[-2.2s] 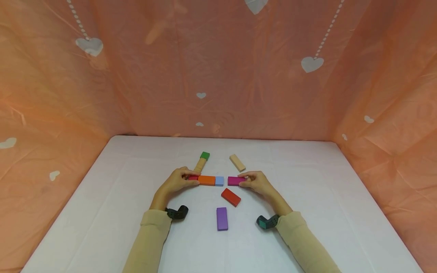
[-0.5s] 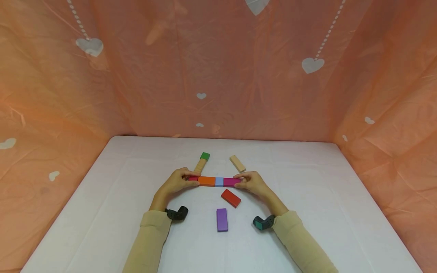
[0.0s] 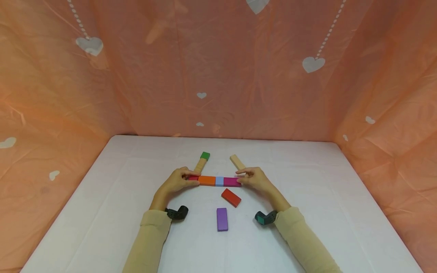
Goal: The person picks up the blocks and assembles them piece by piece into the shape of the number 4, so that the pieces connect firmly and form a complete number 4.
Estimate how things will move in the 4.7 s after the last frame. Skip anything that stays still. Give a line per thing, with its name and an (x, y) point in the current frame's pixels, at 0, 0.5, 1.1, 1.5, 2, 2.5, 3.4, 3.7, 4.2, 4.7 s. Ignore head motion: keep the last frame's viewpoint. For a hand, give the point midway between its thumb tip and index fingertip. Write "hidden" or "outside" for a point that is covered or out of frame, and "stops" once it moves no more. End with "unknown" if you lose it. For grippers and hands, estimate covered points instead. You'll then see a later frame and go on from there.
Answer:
right hand: (234, 177) (237, 169) (237, 161) stops

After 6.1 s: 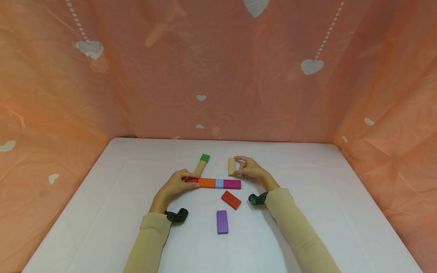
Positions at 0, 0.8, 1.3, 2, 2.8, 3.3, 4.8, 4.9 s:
plain wooden block: (232, 166) (229, 167) (227, 168) (225, 168) (223, 168) stops
right hand: (231, 167) (228, 167) (226, 168) (225, 168) (222, 168) stops

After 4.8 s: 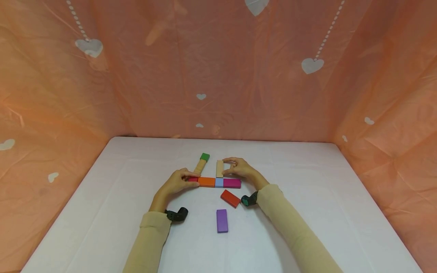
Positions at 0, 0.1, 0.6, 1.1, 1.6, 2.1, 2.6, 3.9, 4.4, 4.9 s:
right hand: (220, 167) (220, 167) (220, 168) (219, 168) (223, 167) (223, 171) (225, 178) (230, 198) stops

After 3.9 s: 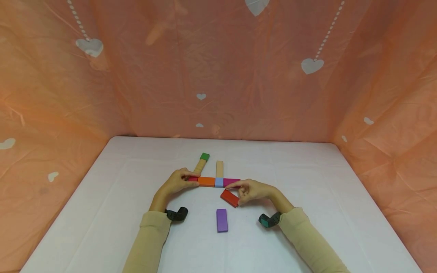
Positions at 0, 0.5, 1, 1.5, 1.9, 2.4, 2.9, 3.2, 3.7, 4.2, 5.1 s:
red rectangular block: (230, 198) (230, 198) (229, 198) (229, 199) (229, 199) (227, 199) (226, 197) (225, 197) (223, 197) (222, 197) (220, 197)
right hand: (230, 197) (230, 198) (229, 198) (229, 199) (230, 199) (229, 198) (227, 198) (226, 197) (224, 197) (222, 199) (219, 199)

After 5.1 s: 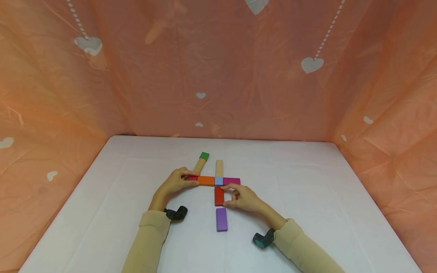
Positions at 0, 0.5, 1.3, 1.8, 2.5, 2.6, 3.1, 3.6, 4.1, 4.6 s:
right hand: (219, 199) (219, 198) (218, 197) (219, 196) (219, 196) (220, 196) (222, 201) (221, 210) (221, 218) (221, 222)

